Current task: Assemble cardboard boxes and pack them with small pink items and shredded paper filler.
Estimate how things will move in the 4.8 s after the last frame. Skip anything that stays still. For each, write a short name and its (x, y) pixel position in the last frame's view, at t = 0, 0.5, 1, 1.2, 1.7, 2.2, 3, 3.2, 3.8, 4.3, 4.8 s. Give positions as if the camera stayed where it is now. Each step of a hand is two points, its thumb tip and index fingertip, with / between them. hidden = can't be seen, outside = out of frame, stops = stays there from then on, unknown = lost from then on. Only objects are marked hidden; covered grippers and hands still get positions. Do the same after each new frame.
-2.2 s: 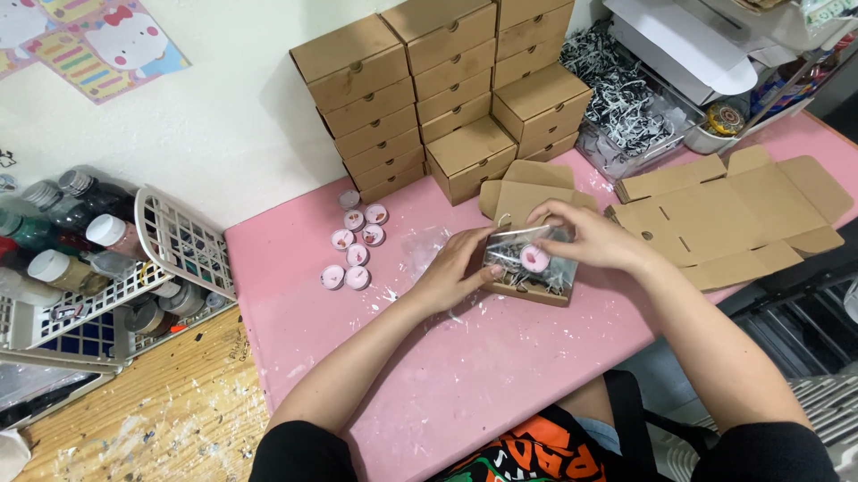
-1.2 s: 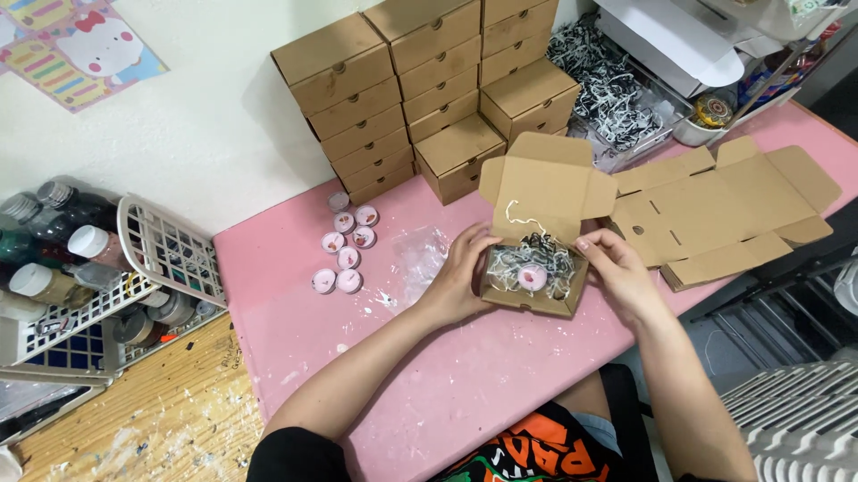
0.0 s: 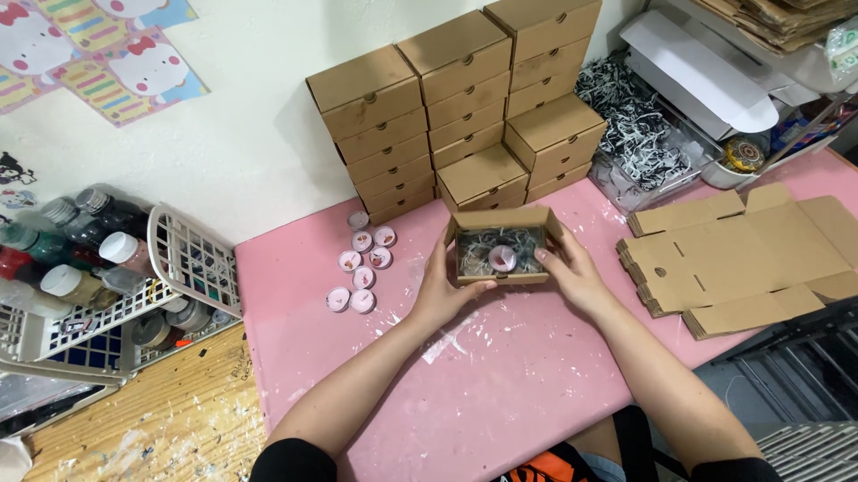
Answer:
brown cardboard box: (503, 248) (498, 259) (499, 259) (498, 260) (500, 247) (482, 172) (484, 161) (484, 160) (495, 167) stops
foldable brown cardboard box: (741, 258) (741, 258) (741, 258) (741, 258) (741, 258) (741, 258) (741, 258) (741, 258) (741, 258) (761, 260) (652, 184)
left hand: (494, 287)/(450, 227) (490, 290)/(452, 237) (475, 272)/(464, 243) (477, 274)/(465, 245) (489, 292)/(471, 240) (483, 208)/(436, 163) (482, 196)/(439, 176) (480, 195)/(437, 176) (593, 256)/(602, 239) (621, 264)/(635, 242) (629, 244)/(614, 190)
right hand: (538, 252)/(539, 215) (530, 259)/(533, 222) (523, 274)/(515, 244) (524, 276)/(516, 252) (527, 280)/(523, 243) (547, 193)/(550, 149) (608, 176)/(623, 123) (632, 182)/(644, 141) (644, 261)/(649, 251) (650, 254)/(648, 249) (696, 315)/(678, 292)

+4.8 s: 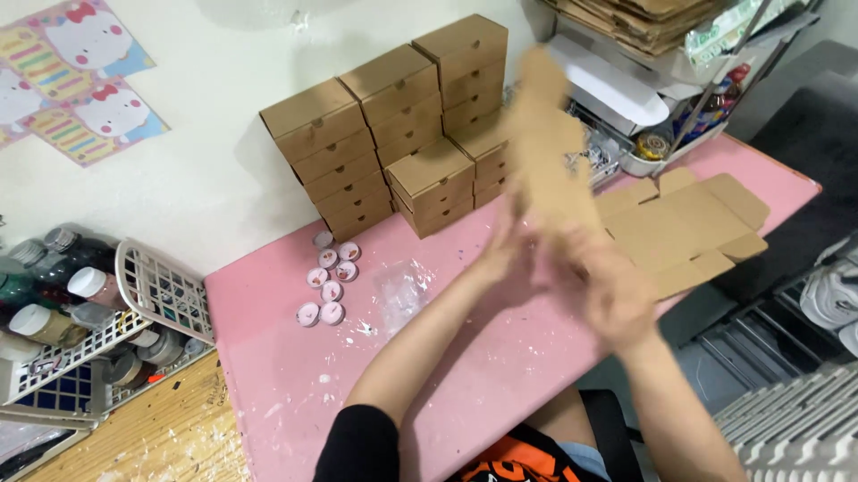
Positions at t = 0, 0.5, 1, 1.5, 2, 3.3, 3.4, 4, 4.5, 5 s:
foldable brown cardboard box: (552, 167) (433, 177) (453, 200) (446, 198) (458, 174) (488, 242) (487, 243) (476, 254) (472, 246) (489, 273)
left hand: (545, 222)/(532, 180) (430, 265)/(406, 190) (400, 239)/(361, 169) (449, 272)/(412, 187) (440, 231)/(394, 192) (450, 247)/(456, 241) (444, 244)/(455, 242) (429, 241)/(429, 233) (435, 245)/(433, 246) (453, 256)/(409, 233)
right hand: (592, 266)/(577, 249) (482, 284)/(464, 278) (506, 216)/(515, 167) (475, 256)/(483, 185) (487, 233)/(508, 182) (509, 215)/(505, 212) (522, 211)/(508, 208) (509, 215)/(493, 220) (491, 224)/(486, 224) (549, 194)/(571, 173)

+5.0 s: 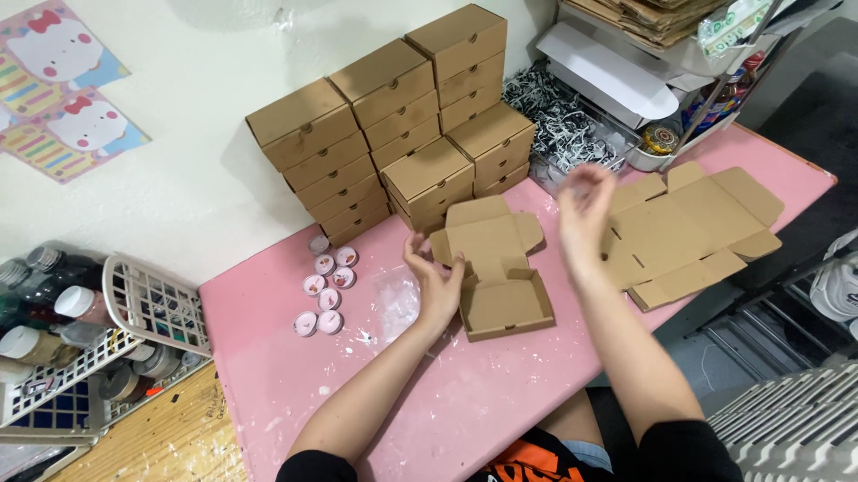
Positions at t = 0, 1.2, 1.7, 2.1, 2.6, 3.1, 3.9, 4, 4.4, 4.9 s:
bunch of black and white shredded paper: hidden (587, 115) (557, 73) (524, 85) (487, 123) (514, 289) (506, 308) (506, 304) (506, 302) (515, 309)
left hand: (460, 256)/(414, 233) (576, 113)/(590, 94) (551, 62)/(559, 50) (523, 82)/(540, 52) (479, 101)/(497, 79) (492, 279)/(506, 248) (492, 324)/(486, 305) (496, 330)/(491, 299) (498, 346)/(494, 319) (508, 345)/(502, 309)
right hand: (559, 190)/(582, 168) (581, 137)/(589, 119) (588, 153)/(593, 152) (571, 157)/(579, 74) (604, 112)/(621, 89) (549, 184)/(538, 149) (532, 297)/(513, 295) (516, 285)/(498, 271) (500, 272)/(480, 266) (544, 231)/(539, 219)

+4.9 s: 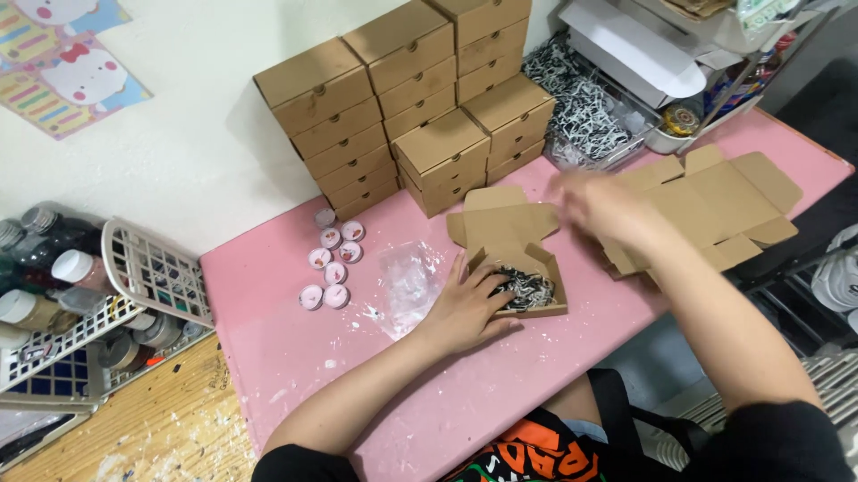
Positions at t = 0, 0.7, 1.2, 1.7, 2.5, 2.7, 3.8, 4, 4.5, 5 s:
bunch of black and white shredded paper: (524, 289) (496, 299) stops
clear plastic bag: (406, 280) (406, 280) (408, 279) (410, 246) (404, 236) (410, 243) (397, 295) (400, 293) (422, 297) (398, 261)
left hand: (518, 325)/(513, 288) (487, 277)/(490, 257) (417, 312)/(414, 271) (400, 246)/(399, 232) (370, 208)/(384, 199) (369, 212)/(354, 181) (403, 268)/(399, 260) (405, 269)/(402, 262) (409, 280)/(412, 270) (365, 237)/(368, 233)
right hand: (558, 210)/(553, 198) (579, 142)/(567, 125) (466, 191)/(472, 183) (426, 255)/(414, 225) (438, 246)/(434, 219) (438, 245)/(438, 223) (433, 281)/(419, 264) (439, 281)/(423, 265) (454, 251)/(431, 256) (434, 282)/(427, 277)

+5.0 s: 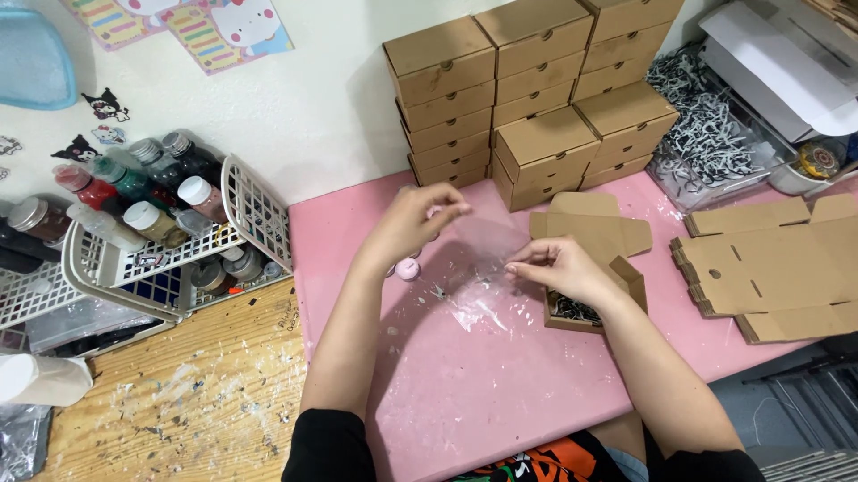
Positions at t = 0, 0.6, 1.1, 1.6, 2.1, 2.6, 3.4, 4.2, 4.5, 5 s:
foldable brown cardboard box: (594, 261) (594, 261) (594, 261) (594, 261) (594, 261) (594, 261) (611, 264) (599, 220) (592, 221) (591, 240)
bunch of black and white shredded paper: (574, 308) (574, 308) (574, 308) (574, 308) (574, 308) (574, 308) (629, 287) (620, 241) (603, 227) hidden
clear plastic bag: (488, 241) (443, 183) (463, 223) (483, 259) (523, 233) (581, 235) (606, 289) (587, 246) (578, 235) hidden
small round pink item: (408, 269) (436, 248) (468, 225) (490, 218) (520, 246) (594, 251) (621, 297) (601, 254) (593, 245) hidden
left hand: (467, 210)/(469, 207) (434, 193)/(431, 188) (447, 223)/(444, 214) (480, 250)/(479, 241) (505, 223)/(504, 215) (535, 244)/(530, 215) (581, 331)/(574, 257) (562, 286)/(533, 206) (558, 269)/(528, 195) (563, 270)/(534, 217)
right hand: (516, 270)/(508, 264) (409, 296)/(420, 262) (473, 249)/(471, 208) (514, 228)/(481, 208) (536, 253)/(520, 219) (599, 240)/(597, 214) (653, 266)/(658, 259) (638, 214)/(642, 204) (632, 229)/(628, 220) (599, 279)/(636, 213)

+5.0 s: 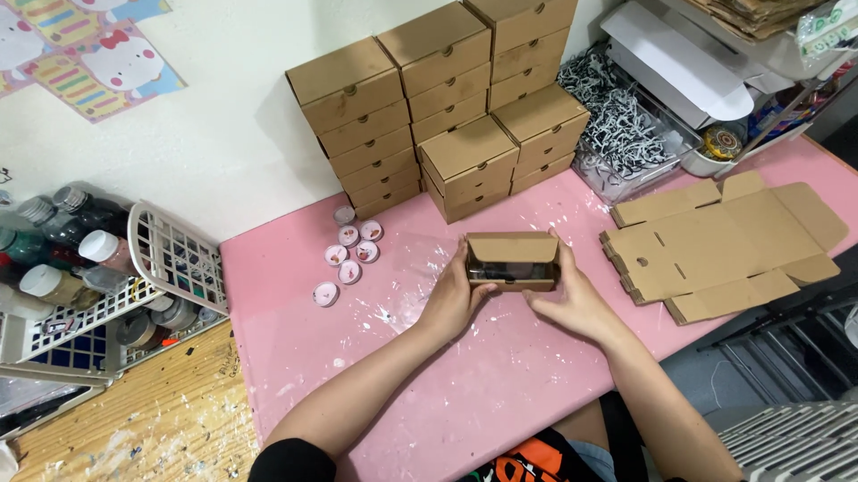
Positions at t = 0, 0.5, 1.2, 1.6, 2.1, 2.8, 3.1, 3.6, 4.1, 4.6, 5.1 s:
foldable brown cardboard box: (512, 260) (515, 261) (511, 265) (552, 250) (543, 100) (561, 93) (577, 97) (698, 164) stops
flat cardboard box blank: (724, 244) (724, 244) (724, 244) (724, 244) (724, 244) (724, 244) (724, 244) (724, 244) (724, 244) (750, 244) (609, 179)
left hand: (496, 289)/(461, 241) (494, 285)/(468, 235) (489, 282)/(476, 262) (507, 281)/(498, 228) (466, 173)/(427, 159) (471, 168)/(433, 158) (473, 166)/(435, 156) (550, 203)/(555, 167) (615, 246)/(624, 226) (637, 271)/(639, 260) (591, 283)/(529, 149)
right hand: (529, 294)/(552, 226) (539, 270)/(550, 230) (526, 294)/(533, 260) (567, 237)/(583, 208) (581, 76)/(587, 65) (592, 70)/(596, 68) (593, 68)/(597, 66) (635, 132)/(655, 123) (637, 259)/(659, 245) (660, 240)/(662, 234) (641, 332)/(624, 313)

